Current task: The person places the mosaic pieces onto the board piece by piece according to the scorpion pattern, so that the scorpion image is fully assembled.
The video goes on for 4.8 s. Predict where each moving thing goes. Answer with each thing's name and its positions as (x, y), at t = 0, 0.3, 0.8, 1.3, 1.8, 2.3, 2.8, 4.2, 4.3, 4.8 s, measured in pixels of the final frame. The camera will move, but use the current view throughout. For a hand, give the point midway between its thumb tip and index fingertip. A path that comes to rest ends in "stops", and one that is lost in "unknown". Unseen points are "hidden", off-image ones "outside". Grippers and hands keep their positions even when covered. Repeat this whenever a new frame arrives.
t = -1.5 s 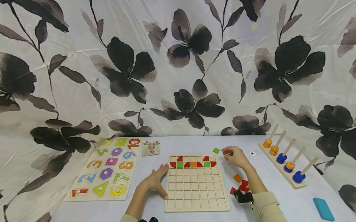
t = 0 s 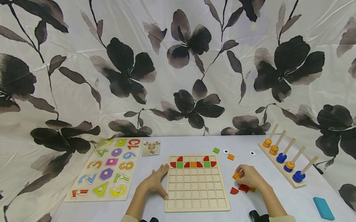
orange square tile: (236, 176) (231, 171) (213, 165) (198, 164) (187, 165) (187, 164) (208, 159) (206, 161) (206, 162) (193, 168)
right hand: (230, 176) (224, 171) (207, 166) (193, 164) (181, 166) (182, 164) (203, 158) (200, 162) (200, 162) (188, 168)

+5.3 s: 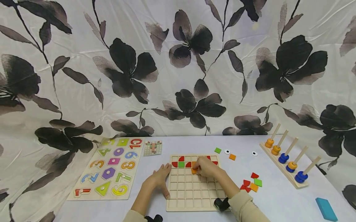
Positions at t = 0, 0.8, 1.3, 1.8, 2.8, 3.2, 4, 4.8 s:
orange square tile: (233, 157) (233, 157) (232, 156) (232, 154) (208, 167) (196, 174) (195, 178) (196, 178)
right hand: (189, 169) (189, 170) (214, 153) (223, 153) (203, 168) (190, 175) (191, 179) (245, 179)

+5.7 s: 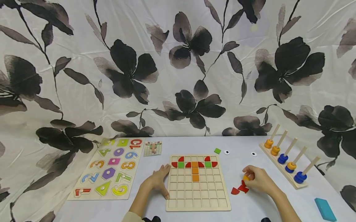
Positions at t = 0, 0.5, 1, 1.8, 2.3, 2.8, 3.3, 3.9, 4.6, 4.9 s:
orange square tile: (246, 178) (204, 177) (195, 183) stops
green square tile: (217, 150) (217, 150) (217, 150) (217, 150) (217, 150) (217, 150) (218, 152) (203, 155) (188, 169) (188, 171)
right hand: (236, 176) (197, 176) (186, 183) (190, 186) (202, 174) (211, 150) (213, 152) (197, 155) (181, 168) (183, 170)

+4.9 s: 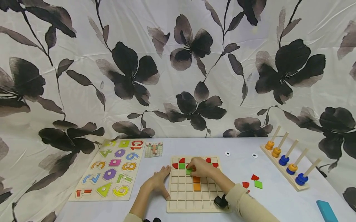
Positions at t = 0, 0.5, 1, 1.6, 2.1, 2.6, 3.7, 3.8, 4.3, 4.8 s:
green square tile: (258, 184) (258, 184) (258, 184) (258, 184) (258, 184) (258, 184) (205, 170) (205, 170) (203, 173) (202, 173)
red quarter-circle tile: (255, 178) (255, 178) (255, 178) (251, 175) (248, 171) stops
right hand: (184, 171) (201, 168) (245, 173) (245, 176) (247, 173) (251, 184) (199, 169) (200, 170) (198, 171) (196, 171)

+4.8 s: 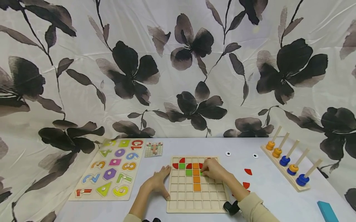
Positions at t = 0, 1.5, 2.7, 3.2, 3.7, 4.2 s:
white eye tile with black pupil: (228, 154) (228, 152) (216, 150) (194, 153) (184, 159) (188, 160)
right hand: (196, 171) (222, 152) (209, 150) (187, 153) (178, 159) (181, 159)

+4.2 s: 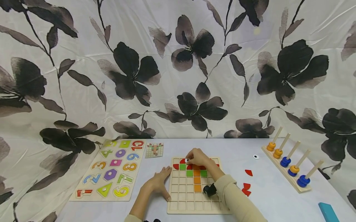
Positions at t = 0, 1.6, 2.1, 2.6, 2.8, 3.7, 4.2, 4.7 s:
white eye tile with black pupil: (256, 157) (256, 157) (256, 157) (250, 157) (236, 155) (203, 159) stops
right hand: (181, 160) (226, 151) (247, 157) (241, 156) (229, 154) (196, 158) (195, 159) (199, 161)

